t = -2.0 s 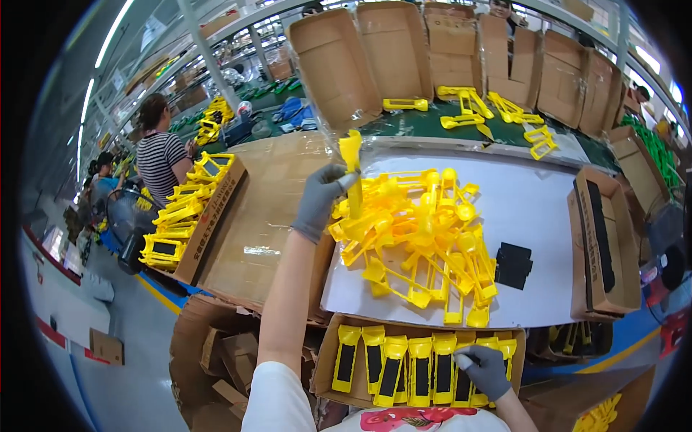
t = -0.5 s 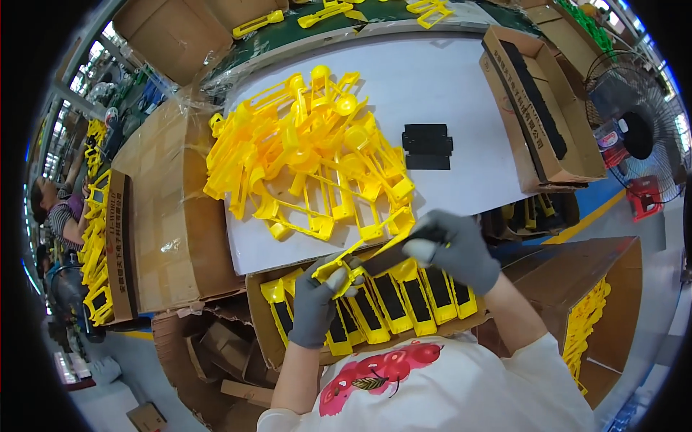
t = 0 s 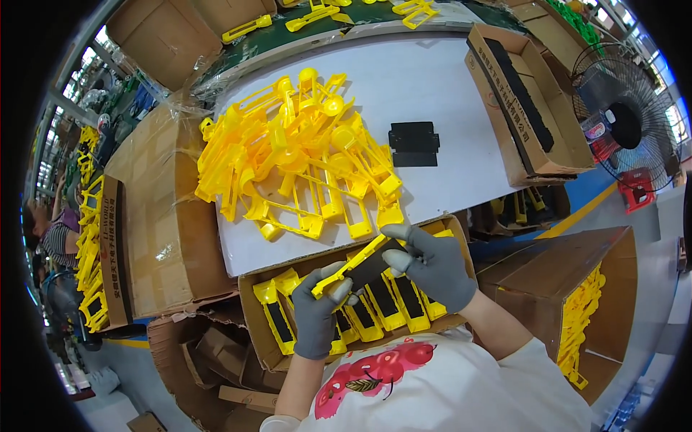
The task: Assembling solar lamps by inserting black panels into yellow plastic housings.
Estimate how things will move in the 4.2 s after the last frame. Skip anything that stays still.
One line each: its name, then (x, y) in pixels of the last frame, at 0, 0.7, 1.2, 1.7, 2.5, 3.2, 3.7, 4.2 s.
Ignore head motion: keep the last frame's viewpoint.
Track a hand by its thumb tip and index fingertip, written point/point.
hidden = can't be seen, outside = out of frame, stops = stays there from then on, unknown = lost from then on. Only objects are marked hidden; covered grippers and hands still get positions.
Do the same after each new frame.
yellow plastic lamp housing: (357, 266) (343, 265) (344, 265) (341, 273) (364, 319) (328, 312) stops
black rectangular solar panel: (373, 266) (362, 258) (365, 264) (358, 271) (370, 320) (329, 319) stops
yellow plastic lamp housing: (284, 217) (284, 217) (284, 217) (284, 217) (284, 217) (284, 217) (277, 234) (338, 253)
black rectangular solar panel: hidden hidden hidden hidden hidden (421, 162) (415, 162) (378, 250)
left hand: (348, 284)/(345, 265) (343, 277)/(341, 258) (333, 279)/(334, 260) (327, 285)/(331, 271) (351, 323)/(353, 310) (300, 237)/(292, 219) (257, 234)/(245, 226) (319, 274)/(320, 257)
right hand: (391, 256)/(387, 237) (402, 226)/(393, 221) (393, 249)/(396, 254) (384, 257)/(384, 254) (394, 313)/(399, 298) (435, 275)/(443, 269) (429, 168)/(434, 155) (401, 243)/(400, 236)

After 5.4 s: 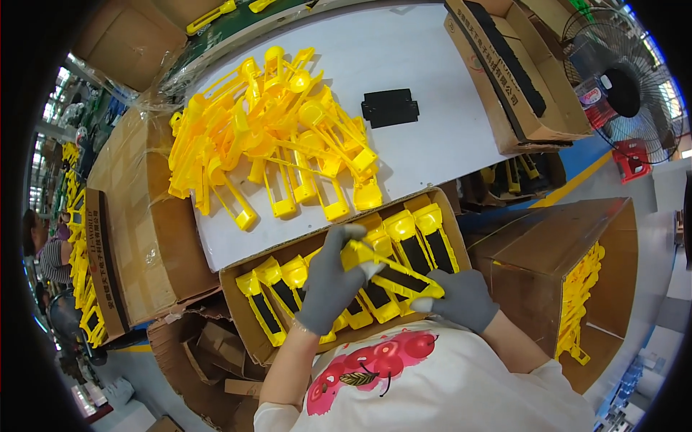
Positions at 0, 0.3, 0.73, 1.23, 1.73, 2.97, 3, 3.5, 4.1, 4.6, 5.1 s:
yellow plastic lamp housing: (394, 273) (409, 253) (414, 257) (414, 257) (414, 257) (414, 257) (414, 257) hidden hidden hidden hidden
black rectangular solar panel: (400, 278) (413, 260) (414, 259) (414, 259) (414, 259) (414, 259) (414, 259) hidden hidden hidden hidden
yellow plastic lamp housing: hidden hidden hidden (339, 147) (326, 191) (349, 239) (348, 241) (355, 252) (418, 269) (411, 247) (411, 247)
black rectangular solar panel: hidden hidden (389, 126) (396, 134) (412, 146) (370, 236) (370, 238) (367, 250) (420, 272) (412, 254) (412, 254)
left hand: (380, 264)/(366, 240) (403, 245)/(398, 210) (293, 120)/(314, 97) (300, 138)/(325, 117) (275, 186)/(266, 164) (324, 254)/(331, 242) (325, 255)/(332, 243) (344, 261)/(349, 246) (406, 260)/(397, 237) (346, 160)/(347, 138) (275, 159)/(283, 146)
right hand: (415, 303)/(431, 286) (432, 279)/(446, 262) (409, 129)/(408, 112) (414, 137)/(416, 121) (420, 145)/(423, 141) (388, 229)/(391, 223) (387, 232)/(390, 226) (382, 244)/(393, 231) (440, 283)/(451, 274) (429, 148)/(428, 136) (411, 134)/(414, 119)

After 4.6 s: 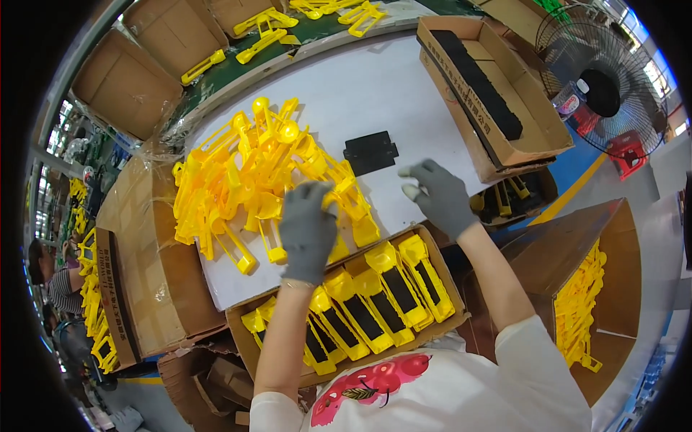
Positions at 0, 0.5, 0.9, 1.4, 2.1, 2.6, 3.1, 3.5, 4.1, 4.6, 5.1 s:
yellow plastic lamp housing: (304, 218) (305, 221) (305, 212) (311, 271) (350, 282) (373, 325) (389, 305) (387, 311) stops
black rectangular solar panel: (374, 164) (377, 169) (382, 170) (362, 246) (357, 284) (378, 327) (395, 309) (390, 313) stops
yellow plastic lamp housing: (322, 223) (322, 223) (322, 223) (322, 223) (322, 223) (322, 223) (322, 223) (329, 223) (301, 224) (337, 269) (341, 275)
black rectangular solar panel: hidden hidden hidden hidden hidden hidden hidden hidden (377, 164) (347, 271) (350, 277)
left hand: (332, 208)/(331, 187) (270, 208)/(276, 196) (267, 221)/(262, 214) (295, 293)/(298, 278) (335, 298)/(338, 289) (361, 325)/(360, 317) (346, 266)/(336, 244) (302, 217)/(319, 197) (280, 256)/(283, 239) (308, 289)/(314, 275) (315, 293)/(324, 283)
right hand: (410, 188)/(408, 176) (395, 174)/(397, 159) (402, 180)/(406, 167) (392, 233)/(389, 234) (378, 276)/(386, 265) (402, 324)/(408, 315) (408, 350)/(424, 314) (409, 279)/(418, 273) (395, 170)/(398, 159) (368, 264)/(366, 256) (370, 269)/(371, 260)

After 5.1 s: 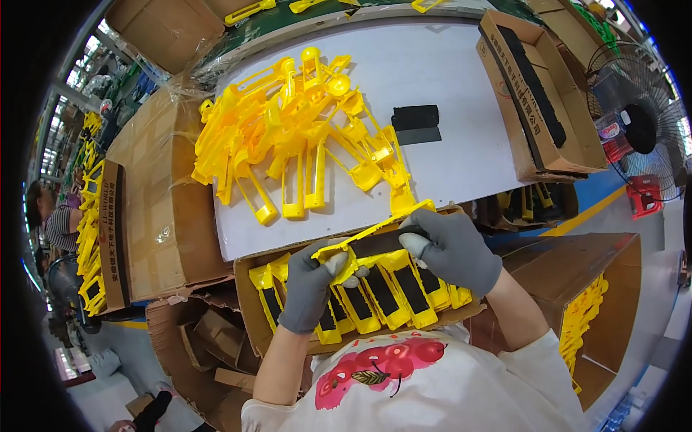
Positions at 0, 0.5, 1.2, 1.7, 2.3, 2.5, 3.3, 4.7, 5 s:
yellow plastic lamp housing: (373, 240) (377, 245) (366, 286) (319, 300) (319, 299) (319, 299) (319, 299) hidden hidden
black rectangular solar panel: (384, 243) (390, 247) (372, 288) (324, 302) (322, 305) (322, 305) (322, 305) hidden hidden
yellow plastic lamp housing: (397, 173) (397, 173) (397, 173) (397, 173) (397, 173) (404, 172) (267, 184) (371, 273) (364, 296)
black rectangular solar panel: (418, 136) (418, 136) (418, 136) (418, 136) (418, 136) (418, 136) (423, 140) (378, 276) (368, 298)
left hand: (342, 254)/(351, 245) (345, 257)/(355, 245) (351, 293)/(353, 278) (299, 300)/(302, 290) (359, 185)/(377, 163) (383, 183)/(403, 173) (252, 209)/(247, 196) (356, 283)/(357, 267) (347, 302)/(348, 288)
right hand: (407, 238)/(408, 230) (412, 241)/(418, 235) (398, 283)/(405, 265) (399, 296)/(404, 267) (450, 141)/(447, 130) (448, 138)/(442, 128) (437, 146)/(443, 137) (406, 266)/(414, 245) (391, 298)/(401, 281)

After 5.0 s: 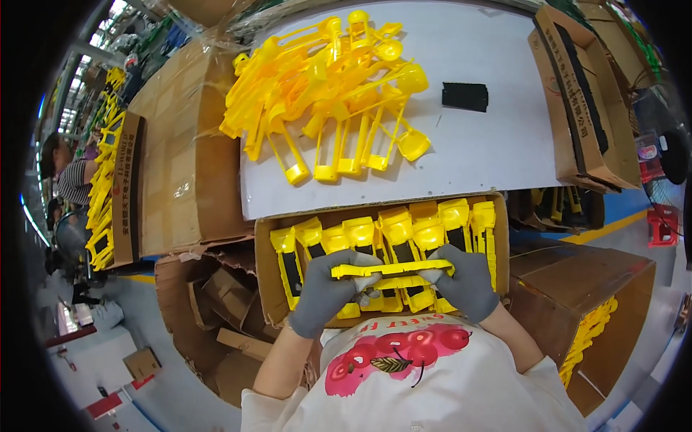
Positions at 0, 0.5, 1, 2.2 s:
yellow plastic lamp housing: (391, 273) (306, 268) (322, 271) hidden
black rectangular solar panel: (396, 275) (309, 275) (323, 273) hidden
yellow plastic lamp housing: (351, 140) (351, 140) (350, 138) (352, 123)
black rectangular solar panel: hidden (463, 99) (463, 99) (469, 113)
left hand: (373, 277)/(376, 262) (290, 255)/(280, 233) (377, 168)/(378, 148) (347, 146)/(345, 112)
right hand: (418, 279)/(430, 262) (441, 227)/(448, 201) (481, 108)/(482, 85) (486, 134)/(492, 132)

